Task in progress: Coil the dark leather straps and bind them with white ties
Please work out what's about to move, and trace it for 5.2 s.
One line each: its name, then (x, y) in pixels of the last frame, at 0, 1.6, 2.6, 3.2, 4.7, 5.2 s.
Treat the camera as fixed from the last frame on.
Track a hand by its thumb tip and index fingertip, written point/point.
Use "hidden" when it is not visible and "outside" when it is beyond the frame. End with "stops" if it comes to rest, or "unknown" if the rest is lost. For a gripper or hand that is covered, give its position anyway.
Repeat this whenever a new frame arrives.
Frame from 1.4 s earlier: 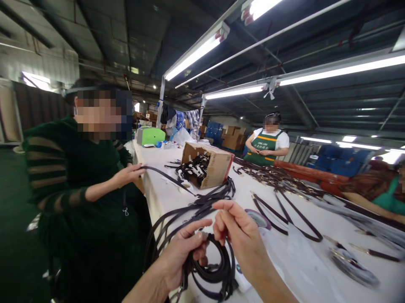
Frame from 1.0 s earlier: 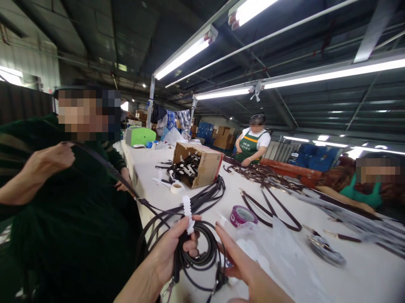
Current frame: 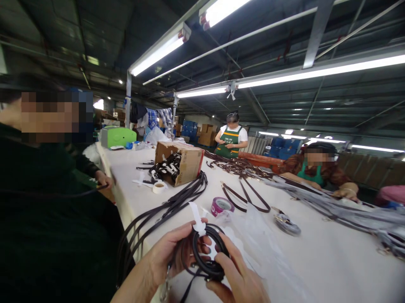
dark leather strap with metal clasps: (208, 252) outside outside outside hidden hidden
white tie: (198, 224) (287, 285) outside (320, 288) hidden hidden
left hand: (194, 226)/(206, 223) outside/(254, 275) outside/(278, 293) outside/(311, 285) unknown
right hand: (211, 281)/(211, 259) outside outside (320, 299)/outside unknown

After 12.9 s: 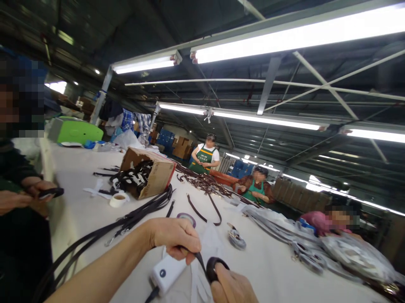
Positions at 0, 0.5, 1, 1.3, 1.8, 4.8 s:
dark leather strap with metal clasps: (214, 268) (216, 298) (249, 244) (257, 214) (265, 221) (268, 277)
left hand: (201, 257)/(188, 263) (211, 280)/(191, 278) (220, 239)/(228, 228) (214, 242)/(208, 257) (219, 252)/(213, 276) (245, 271)/(247, 270)

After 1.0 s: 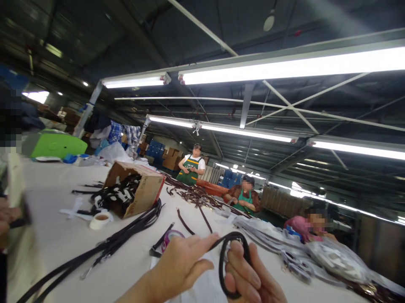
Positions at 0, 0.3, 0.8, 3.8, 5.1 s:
dark leather strap with metal clasps: (234, 257) (240, 226) (248, 233) (252, 290) outside
left hand: (208, 255)/(216, 243) (203, 259)/(197, 276) (206, 269)/(201, 296) (230, 286)/(233, 286) outside
right hand: (255, 242)/(239, 245) (260, 216)/(247, 215) (268, 217)/(262, 216) unknown

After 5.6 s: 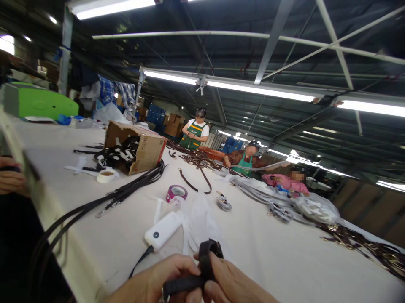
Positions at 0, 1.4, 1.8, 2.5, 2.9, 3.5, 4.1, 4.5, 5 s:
dark leather strap with metal clasps: (208, 261) (217, 282) (221, 271) (228, 274) (222, 280) (219, 253) (220, 262) (219, 251) (180, 246)
left hand: (197, 270)/outside (203, 255)/(206, 261) (215, 261)/(220, 254) (212, 267)/(218, 250) (209, 282)/(232, 272) (218, 250)/(219, 239) (219, 245)/(224, 248) (216, 246)/(220, 238) (172, 234)/(175, 226)

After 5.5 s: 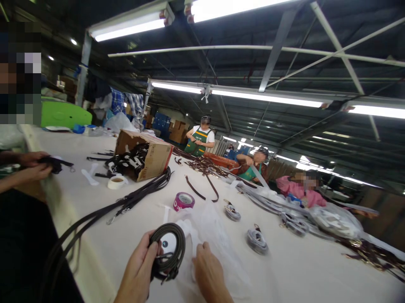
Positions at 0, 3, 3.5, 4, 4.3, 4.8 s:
dark leather strap with metal clasps: (167, 251) hidden (208, 270) (212, 271) (215, 267) (218, 265)
white tie: (194, 255) hidden hidden hidden (232, 271) (229, 283)

